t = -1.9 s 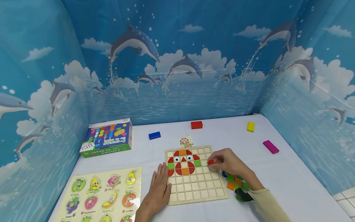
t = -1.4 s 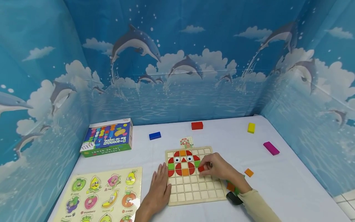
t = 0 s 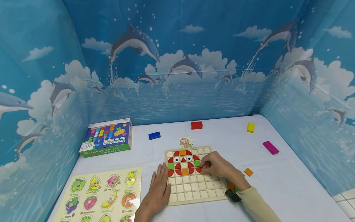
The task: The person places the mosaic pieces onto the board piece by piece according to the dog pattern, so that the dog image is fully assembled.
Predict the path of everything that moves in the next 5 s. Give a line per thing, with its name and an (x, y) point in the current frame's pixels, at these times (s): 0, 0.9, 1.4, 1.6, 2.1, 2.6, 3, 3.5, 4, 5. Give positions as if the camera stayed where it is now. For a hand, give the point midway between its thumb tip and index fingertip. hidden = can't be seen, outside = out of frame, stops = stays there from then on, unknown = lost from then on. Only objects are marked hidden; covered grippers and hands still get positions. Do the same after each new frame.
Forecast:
light green square mosaic piece: (227, 170) (227, 170) (227, 170) (227, 170) (227, 170) (226, 170) (226, 168) (216, 170) (198, 180) (186, 178)
right hand: (206, 172) (205, 159) (214, 157) (224, 157) (239, 166) (230, 169) (230, 169) (220, 168) (202, 178) (191, 176)

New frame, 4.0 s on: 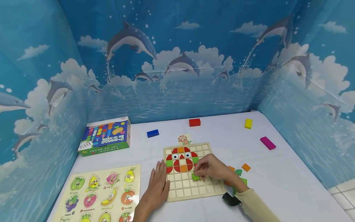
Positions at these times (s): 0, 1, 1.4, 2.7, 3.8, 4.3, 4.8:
light green square mosaic piece: (196, 176) (185, 174) stops
orange square mosaic piece: (231, 168) (231, 168) (231, 168) hidden (234, 169) (232, 165) (214, 167)
right hand: (200, 174) (189, 173) (189, 173) (205, 171) (237, 167) (235, 167) (218, 165)

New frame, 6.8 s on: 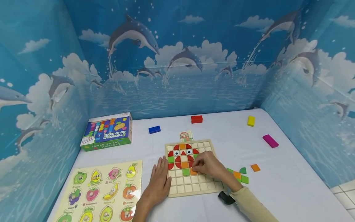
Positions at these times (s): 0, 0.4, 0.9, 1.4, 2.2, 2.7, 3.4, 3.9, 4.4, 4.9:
orange square mosaic piece: (255, 168) (255, 168) (255, 168) (255, 168) (254, 166) (253, 161) (216, 163) (202, 171) stops
right hand: (197, 170) (199, 164) (224, 156) (257, 165) (258, 167) (254, 164) (220, 161) (205, 169) stops

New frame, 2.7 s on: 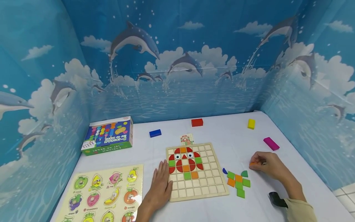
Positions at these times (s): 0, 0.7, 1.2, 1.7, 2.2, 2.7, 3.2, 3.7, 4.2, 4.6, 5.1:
orange square mosaic piece: (254, 164) (217, 166) (203, 174) stops
dark green quarter-circle mosaic piece: (245, 174) (245, 174) (245, 174) (245, 174) (245, 174) (245, 174) (245, 174) (244, 173) (240, 165) (218, 166) (208, 171)
right hand: (255, 167) (221, 164) (206, 173) (204, 174) (206, 173) (231, 167) (249, 170) (248, 173) (245, 167) (223, 166) (213, 170)

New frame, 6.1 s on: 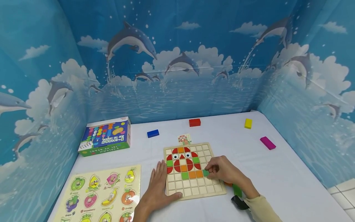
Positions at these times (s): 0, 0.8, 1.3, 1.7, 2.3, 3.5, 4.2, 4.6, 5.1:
small blue semicircle mosaic piece: (222, 171) (222, 171) (222, 169) (222, 170) (211, 172) stops
right hand: (211, 174) (228, 167) (225, 170) (226, 171) (218, 171) (219, 172) (218, 171) (218, 175) (221, 172)

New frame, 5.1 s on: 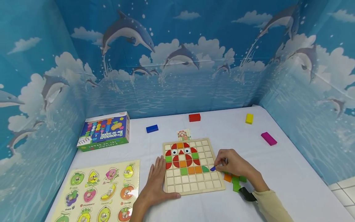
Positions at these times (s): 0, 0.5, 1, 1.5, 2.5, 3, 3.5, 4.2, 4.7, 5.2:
light green square mosaic piece: (227, 172) (227, 172) (227, 172) (227, 172) (226, 170) (214, 168) (187, 179) stops
right hand: (221, 168) (218, 167) (218, 167) (226, 163) (230, 170) (220, 166) (191, 177) (189, 178) (197, 174) (229, 173)

